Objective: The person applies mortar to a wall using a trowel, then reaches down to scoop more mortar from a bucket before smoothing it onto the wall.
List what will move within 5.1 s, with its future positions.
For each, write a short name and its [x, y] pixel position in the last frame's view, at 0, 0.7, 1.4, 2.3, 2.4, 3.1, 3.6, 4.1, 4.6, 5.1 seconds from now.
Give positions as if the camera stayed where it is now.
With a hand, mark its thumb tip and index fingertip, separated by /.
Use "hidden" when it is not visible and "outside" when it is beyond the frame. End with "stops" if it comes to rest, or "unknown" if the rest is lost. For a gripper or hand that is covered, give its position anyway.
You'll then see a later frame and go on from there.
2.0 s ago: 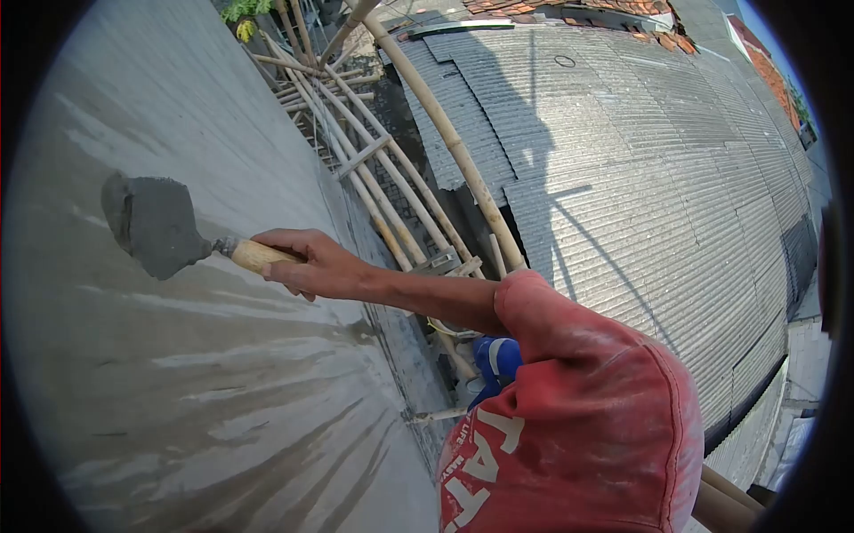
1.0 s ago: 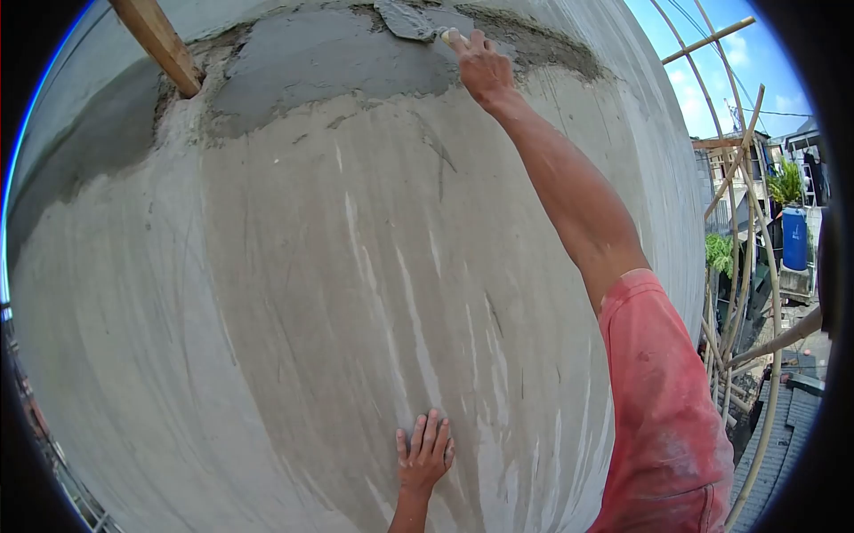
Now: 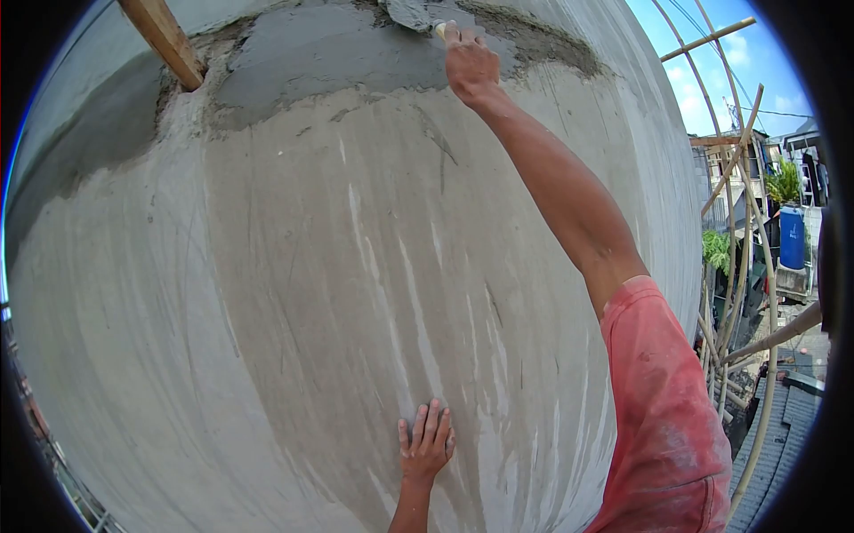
pointed trowel with wooden handle: [415, 16] [411, 20] [399, 27] [461, 38] [480, 43] [427, 52] [435, 52] [393, 39] [263, 88] [423, 60]
right hand: [453, 45]/[453, 24] [445, 47]/[442, 23] [435, 59]/[431, 34] [491, 72]/[489, 48] [504, 79]/[504, 55] [474, 94]/[462, 63] [475, 96]/[470, 73] [432, 83]/[426, 57] [323, 120]/[312, 90] [470, 111]/[460, 80]

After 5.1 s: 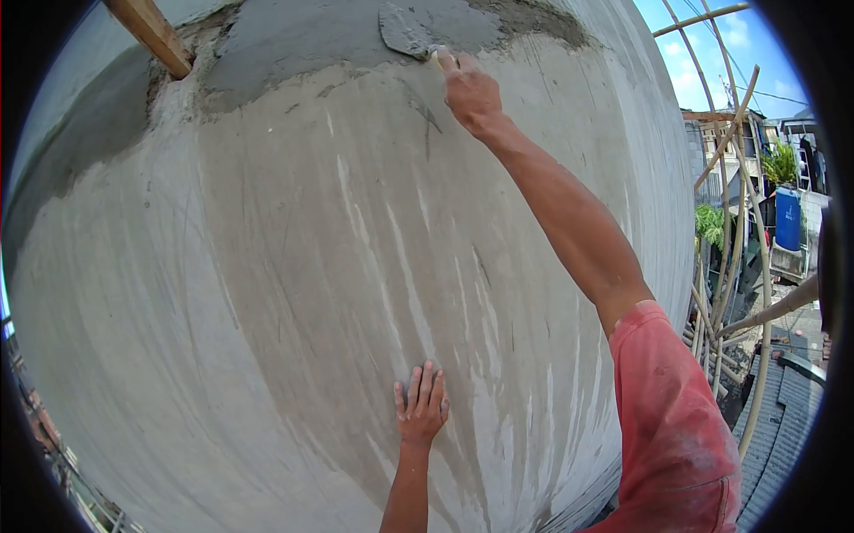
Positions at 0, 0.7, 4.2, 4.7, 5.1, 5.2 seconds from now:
pointed trowel with wooden handle: [406, 35] [488, 28] hidden hidden hidden hidden
right hand: [453, 82]/[442, 52] [513, 62]/[513, 51] unknown

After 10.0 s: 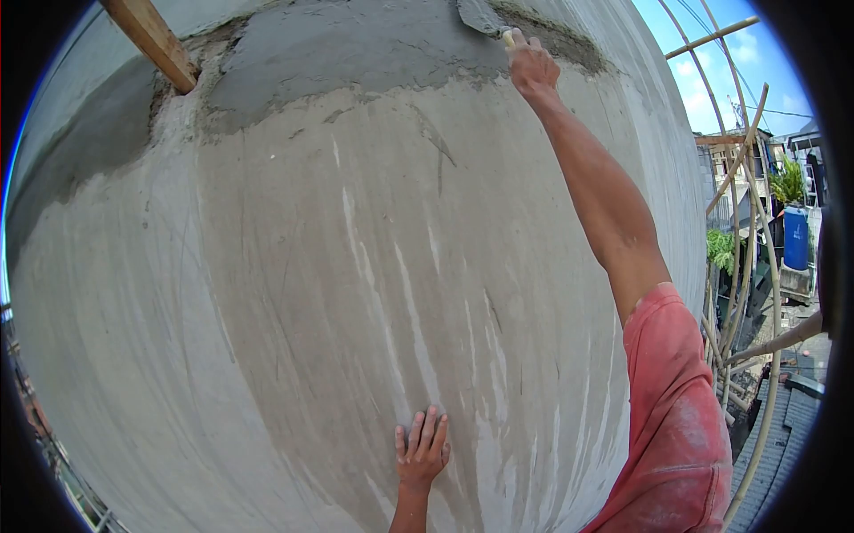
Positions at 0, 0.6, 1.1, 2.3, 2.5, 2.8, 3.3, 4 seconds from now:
pointed trowel with wooden handle: [482, 19] [493, 13] [472, 17] [472, 20] [452, 16] [386, 16] [472, 16] [292, 33]
right hand: [507, 49]/[510, 31] [508, 35]/[512, 28] [509, 38]/[504, 24] [502, 47]/[507, 42] [479, 41]/[482, 37] [423, 43]/[431, 31] [496, 41]/[500, 33] [339, 49]/[340, 34]

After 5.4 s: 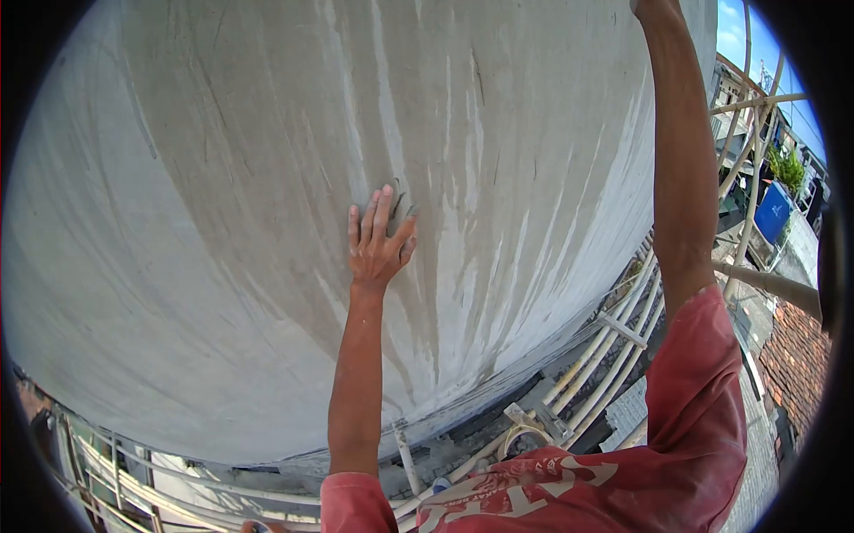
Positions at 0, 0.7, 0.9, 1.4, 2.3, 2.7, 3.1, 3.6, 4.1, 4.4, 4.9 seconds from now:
pointed trowel with wooden handle: hidden [530, 311] [500, 333] [492, 311] [427, 238] [457, 110] [430, 165] [453, 162] [440, 175] [465, 174] [460, 215]
left hand: [409, 224]/[410, 210] [399, 291]/[458, 288] [402, 325]/[454, 319] [395, 407]/[418, 401] [419, 522]/[420, 525] [408, 518]/[410, 522] [424, 526]/[430, 532] [407, 517]/[413, 517] [429, 532]/[419, 530] [428, 525]/[419, 523] [397, 509]/[394, 509]
right hand: outside [568, 354]/[550, 357] [545, 371]/[529, 377] [529, 353]/[514, 357] [482, 271]/[490, 256] [509, 167]/[522, 153] [505, 199]/[502, 190] [494, 216]/[506, 204] [489, 227]/[496, 215] [513, 222]/[520, 208] [516, 228]/[519, 218]

